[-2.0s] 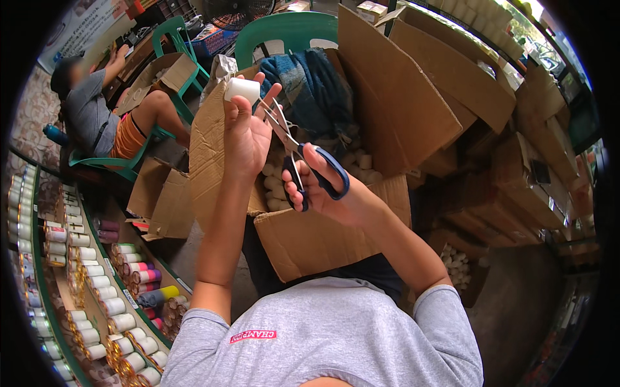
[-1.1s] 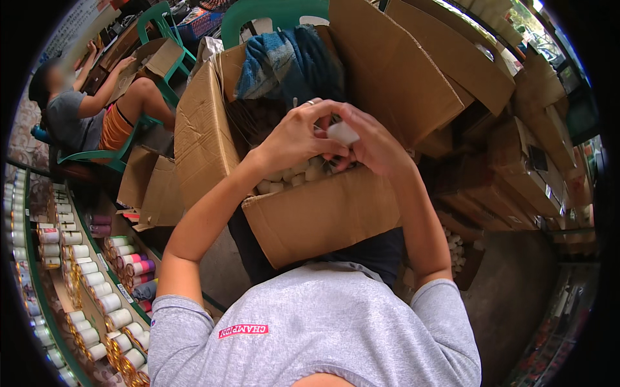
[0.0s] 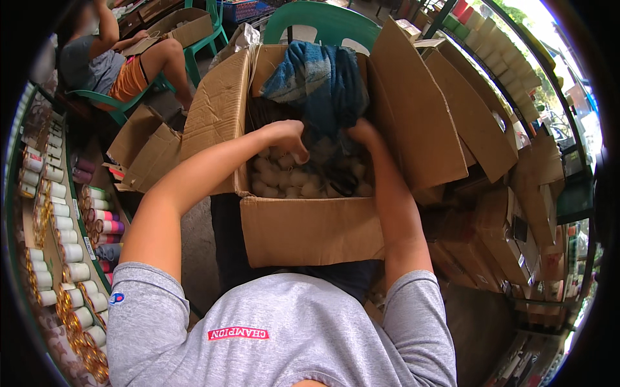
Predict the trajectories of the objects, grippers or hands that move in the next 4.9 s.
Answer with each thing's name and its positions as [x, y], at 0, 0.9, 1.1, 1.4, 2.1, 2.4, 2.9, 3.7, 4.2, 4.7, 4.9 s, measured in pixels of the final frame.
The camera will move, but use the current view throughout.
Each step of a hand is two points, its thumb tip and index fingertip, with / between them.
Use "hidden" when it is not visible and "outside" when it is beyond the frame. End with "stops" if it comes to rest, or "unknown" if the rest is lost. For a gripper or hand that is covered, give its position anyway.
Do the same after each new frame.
small white candle: hidden [319, 85] [305, 88] [308, 91] [314, 98] [317, 101] [334, 104] [323, 115] [327, 88] [317, 87] [337, 103]
blue and white towel: [320, 89] [321, 92] [312, 91] [316, 83] [317, 76] [318, 78] stops
thin white wick piece: hidden hidden hidden hidden hidden hidden hidden hidden hidden [326, 146] [364, 123]
left hand: [303, 162]/[294, 145] [320, 100]/[321, 72] [318, 105]/[321, 77] [326, 115]/[317, 101] [313, 86]/[324, 109] [314, 91]/[322, 107] [333, 103]/[337, 99] [320, 96]/[327, 116] [316, 78]/[339, 88] [308, 79]/[331, 88] [332, 92]/[346, 96]
right hand: [344, 124]/[350, 126] [341, 99]/[330, 94] [323, 97]/[321, 80] [345, 88]/[334, 86] [326, 101]/[324, 88] [332, 102]/[328, 93] [339, 96]/[341, 90] [337, 100]/[334, 90] [345, 138]/[354, 121] [334, 158]/[339, 153] [368, 140]/[371, 137]

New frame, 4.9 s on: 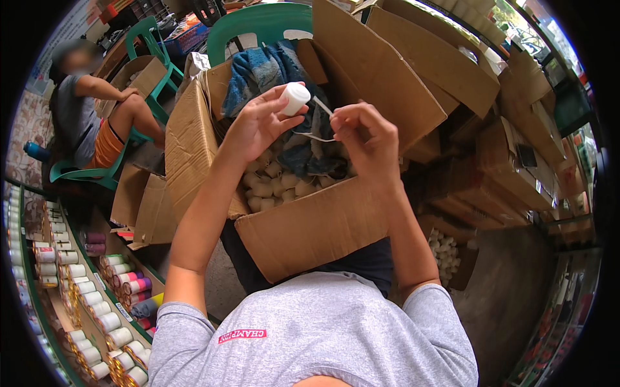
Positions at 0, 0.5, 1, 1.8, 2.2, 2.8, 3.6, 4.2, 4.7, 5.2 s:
small white candle: [294, 98] [283, 106] [287, 108] [290, 115] [292, 124] [287, 132] [279, 123] [272, 117] [277, 121] [280, 128]
thin white wick piece: [324, 107] [312, 107] hidden hidden [309, 100] [298, 116] hidden hidden hidden hidden
left hand: [283, 89]/[301, 86] [274, 107]/[282, 90] [280, 108]/[284, 91] [297, 122]/[289, 96] [294, 120]/[298, 110] [294, 110]/[296, 112] [288, 106]/[291, 108] [291, 107]/[290, 104] [292, 108]/[290, 107] [283, 99]/[289, 101]
right hand: [334, 123]/[335, 119] [327, 113]/[328, 110] [315, 116]/[317, 114] [317, 113]/[305, 94] [321, 95]/[327, 97] [310, 118]/[309, 114] [298, 110]/[298, 103] [298, 105]/[293, 109] [298, 107]/[298, 106] [295, 115]/[295, 115]

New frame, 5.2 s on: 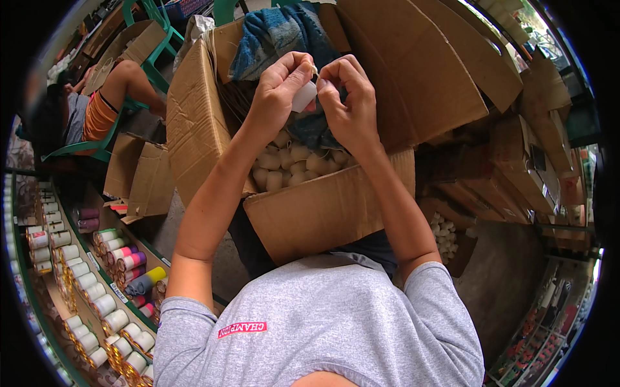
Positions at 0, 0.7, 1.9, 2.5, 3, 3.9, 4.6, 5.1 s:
small white candle: [303, 96] [298, 86] [293, 57] [273, 83] [294, 106] [302, 120] [237, 69] [303, 109]
blue-handled scissors: hidden hidden hidden [341, 124] [428, 81] [376, 98] [291, 119] [346, 134]
left hand: [310, 63]/[316, 66] [296, 58]/[301, 60] [303, 62]/[304, 47] [284, 83]/[279, 76] [301, 111]/[301, 98] [313, 129]/[314, 112] [224, 84]/[238, 52] [318, 125]/[301, 98]
right hand: [323, 82]/[323, 82] [315, 85]/[322, 80] [347, 140]/[343, 127] [368, 100]/[333, 138] [421, 100]/[399, 80] [337, 120]/[349, 98] [322, 104]/[280, 142] [329, 101]/[327, 96]

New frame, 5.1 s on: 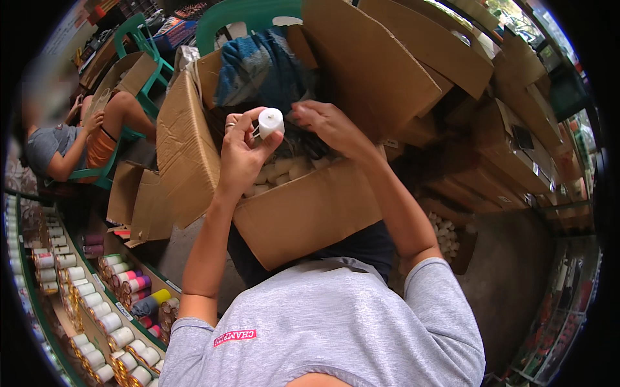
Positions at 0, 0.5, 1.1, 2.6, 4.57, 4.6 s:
thin white wick piece: hidden [258, 143] [262, 150] [301, 148] hidden hidden
left hand: [284, 136]/[268, 114] [232, 157]/[245, 161] [167, 210]/[180, 202] [247, 126]/[250, 130] [283, 79]/[274, 67] [284, 80]/[276, 68]
right hand: [294, 113]/[295, 111] [442, 218]/[448, 215] [287, 163]/[280, 162] [323, 149]/[316, 152] [296, 61]/[287, 56] [296, 59]/[287, 55]

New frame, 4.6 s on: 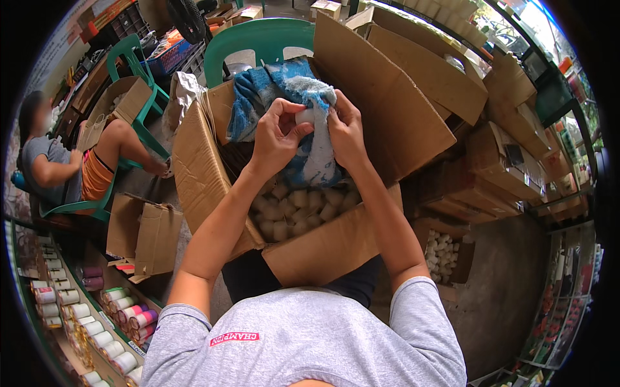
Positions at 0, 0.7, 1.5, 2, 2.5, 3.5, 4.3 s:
small white candle: [306, 118] [293, 103] [292, 114] [310, 114] [301, 121] [301, 123] [305, 127]
blue and white towel: [294, 108] [302, 123] [284, 108] [294, 114] [284, 111] [295, 119] [297, 120]
left hand: [313, 126]/[303, 112] [278, 101]/[290, 94] [292, 120]/[291, 107] [302, 116]/[299, 106] [299, 118]/[299, 110] [277, 111]/[299, 113] [283, 115]/[304, 115]
right hand: [324, 104]/[315, 99] [339, 115]/[332, 109] [303, 111]/[302, 100] [323, 100]/[315, 97] [311, 111]/[310, 108] [318, 124]/[314, 110] [319, 129]/[316, 119]

